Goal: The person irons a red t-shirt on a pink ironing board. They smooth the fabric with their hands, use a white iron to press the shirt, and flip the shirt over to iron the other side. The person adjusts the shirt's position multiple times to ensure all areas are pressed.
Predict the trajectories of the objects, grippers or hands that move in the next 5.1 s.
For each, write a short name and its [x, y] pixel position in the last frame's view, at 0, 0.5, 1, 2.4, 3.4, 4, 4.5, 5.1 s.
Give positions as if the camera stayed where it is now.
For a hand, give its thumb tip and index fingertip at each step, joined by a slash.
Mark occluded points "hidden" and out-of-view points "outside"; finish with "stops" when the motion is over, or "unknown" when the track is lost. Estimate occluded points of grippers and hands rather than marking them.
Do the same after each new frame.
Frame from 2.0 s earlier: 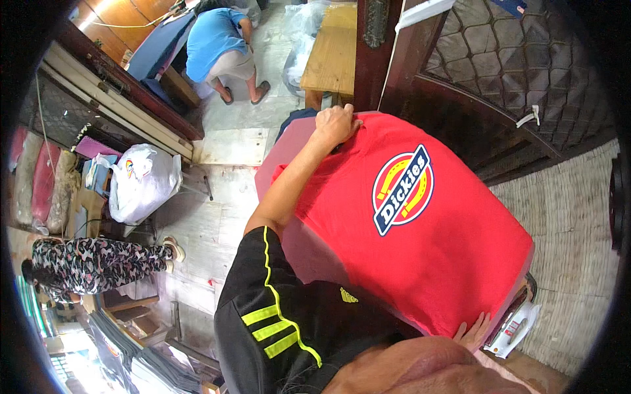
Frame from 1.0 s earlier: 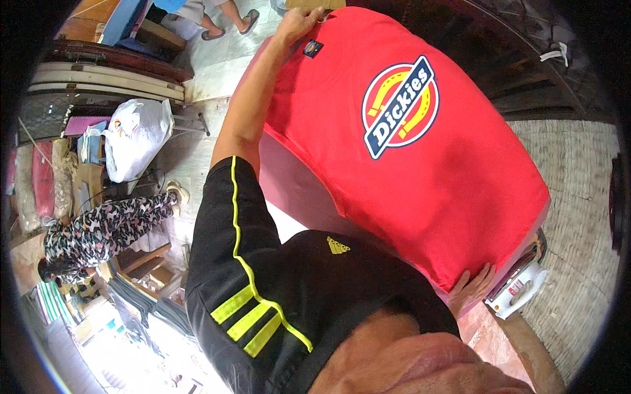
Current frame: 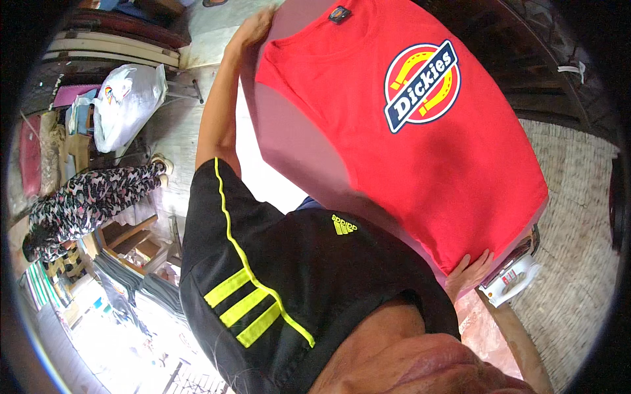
red sleeveless Dickies t-shirt: [434, 133] [439, 130] [444, 135] [439, 130] [446, 128] [454, 131] [413, 121] [423, 132]
left hand: [277, 9]/[276, 9] [281, 21]/[280, 15] [226, 25]/[222, 20] [267, 50]/[262, 58] [318, 92]/[315, 85] [285, 40]/[273, 40] [353, 162]/[357, 142] [348, 160]/[354, 154]
right hand: [469, 253]/[489, 248] [472, 252]/[491, 247] [471, 252]/[490, 248] [373, 30]/[377, 29] [333, 71]/[327, 49] [328, 75]/[324, 52] [417, 163]/[430, 143] [462, 268]/[464, 272]

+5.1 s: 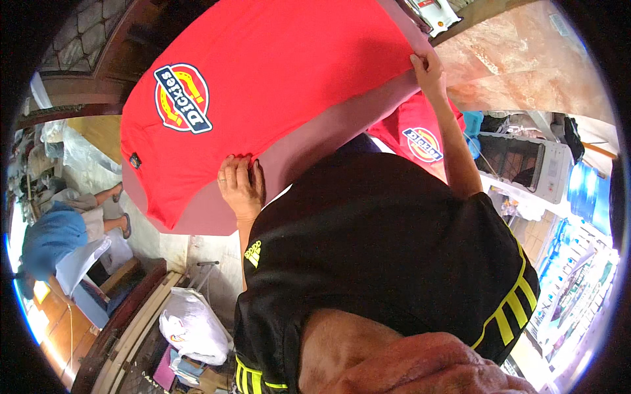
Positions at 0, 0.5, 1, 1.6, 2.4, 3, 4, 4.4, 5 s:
red sleeveless Dickies t-shirt: [261, 79] [255, 79] [248, 77] [277, 56] [282, 79] [249, 84] [253, 66] [250, 69] [261, 72]
left hand: [254, 162]/[247, 157] [250, 176]/[249, 165] [333, 24]/[340, 11] outside outside [414, 90]/[416, 76] [160, 182]/[148, 209] [168, 201]/[175, 217] [125, 125]/[128, 127]
right hand: [410, 56]/[417, 53] [412, 50]/[416, 53] [407, 62]/[413, 60] [407, 66]/[408, 62] [411, 67]/[416, 56] [316, 6]/outside [294, 10]/outside [300, 8]/outside [306, 8]/outside

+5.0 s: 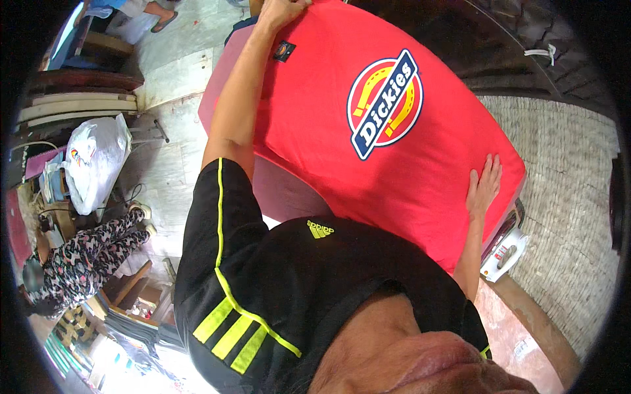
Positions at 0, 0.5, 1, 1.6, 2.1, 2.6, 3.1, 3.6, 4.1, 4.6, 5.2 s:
red sleeveless Dickies t-shirt: [404, 143] [402, 150] [402, 150] [402, 150] [402, 150] [388, 167] [390, 169] [394, 170] [396, 162] [397, 173] [410, 174]
left hand: outside/[304, 2] [361, 100]/[361, 67] [401, 123]/[404, 87] [431, 231]/[449, 209] [386, 213]/[386, 187] [343, 207]/[323, 192] [335, 205]/[334, 197] [338, 208]/[333, 198] [326, 206]/[320, 196] [321, 208]/[315, 202] [316, 206]/[316, 204]
right hand: [473, 169]/[490, 154] [471, 166]/[488, 151] [464, 153]/[484, 141] [487, 180]/[505, 173] [421, 215]/[439, 196] [398, 190]/[409, 167] [396, 186]/[408, 162] [400, 207]/[414, 185] [447, 260]/[457, 260] [447, 266]/[455, 262] [467, 273]/[474, 269]

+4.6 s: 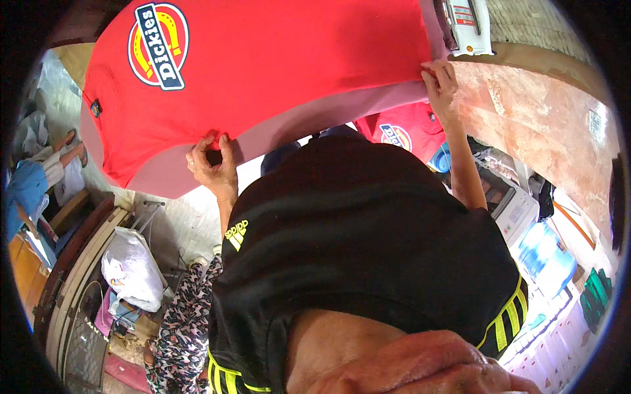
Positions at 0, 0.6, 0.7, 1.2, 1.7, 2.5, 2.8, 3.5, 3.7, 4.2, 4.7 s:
red sleeveless Dickies t-shirt: [246, 49] [256, 38] [255, 37] [247, 36] [218, 63] [223, 62] [209, 67] [167, 94] [127, 133] [101, 174] [117, 162]
white clothes iron: [465, 22] [465, 22] [465, 22] [478, 19] [294, 59] [262, 145] [237, 146] [181, 163] [147, 178] [113, 196] [128, 186]
left hand: [224, 137]/[213, 139] [218, 141]/[214, 140] [217, 143]/[214, 141] [210, 140]/[204, 142] [215, 136]/[204, 137] [221, 144]/[205, 140] [169, 162]/[161, 162] [105, 169]/[112, 167] [107, 168]/[115, 168] [109, 199]/[114, 189] [104, 179]/[107, 180]
right hand: [423, 73]/[426, 63] [450, 63]/[454, 53] [473, 26]/[490, 15] outside [277, 48]/[289, 27] [253, 139]/[269, 114] [230, 143]/[246, 118] [170, 165]/[182, 137] [138, 182]/[142, 158] [103, 200]/[106, 179] [126, 193]/[120, 170]

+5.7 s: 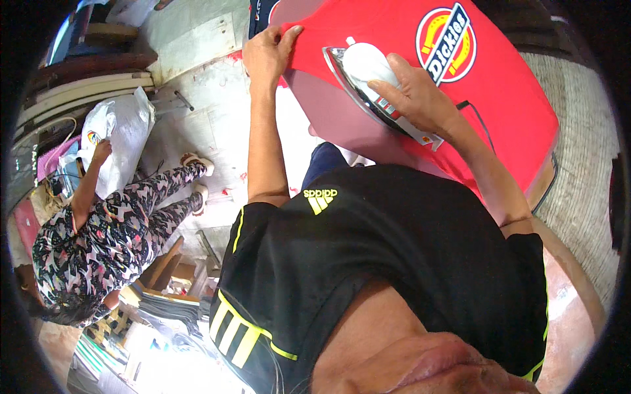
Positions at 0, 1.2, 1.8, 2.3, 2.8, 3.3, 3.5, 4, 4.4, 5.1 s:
red sleeveless Dickies t-shirt: [473, 94] [435, 80] stops
white clothes iron: [377, 91] [495, 198] [471, 114] [458, 102] [502, 83] [507, 103] [523, 111] [501, 148] [488, 140] [462, 142]
left hand: [299, 28]/[283, 38] [435, 140]/[438, 105] [415, 78]/[411, 55] [401, 60]/[390, 31] [423, 68]/[415, 37] [470, 73]/[468, 44] [480, 115]/[489, 89] [461, 166]/[467, 157] [417, 101]/[410, 75] [401, 101]/[398, 83]
right hand: [373, 82]/[389, 76] [507, 188]/[506, 184] [484, 93]/[477, 102] [479, 90]/[471, 96] [517, 63]/[519, 70] [522, 87]/[525, 89] [542, 94]/[541, 100] [509, 141]/[513, 142] [490, 137]/[494, 128] [468, 150]/[471, 135]

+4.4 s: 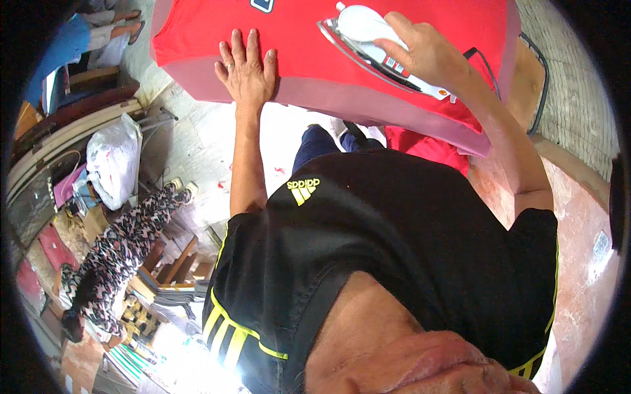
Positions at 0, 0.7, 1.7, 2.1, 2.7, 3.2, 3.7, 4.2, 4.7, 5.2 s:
white clothes iron: [380, 51] [319, 71] [446, 32] [481, 54] [497, 61] [490, 52] [457, 104] [376, 31] outside outside
left hand: [273, 52]/[253, 31] [249, 63]/[241, 48] [386, 31]/outside [389, 33]/outside [447, 139]/[466, 112] [439, 137]/[456, 125] [365, 48]/[344, 12] [307, 29]/[276, 5] outside outside
right hand: [377, 46]/[386, 31] [329, 78]/[333, 55] outside/[465, 1] [500, 27]/[509, 34] [508, 9]/[508, 7] outside/[509, 2] [468, 83]/[476, 78] outside/[386, 7] outside outside

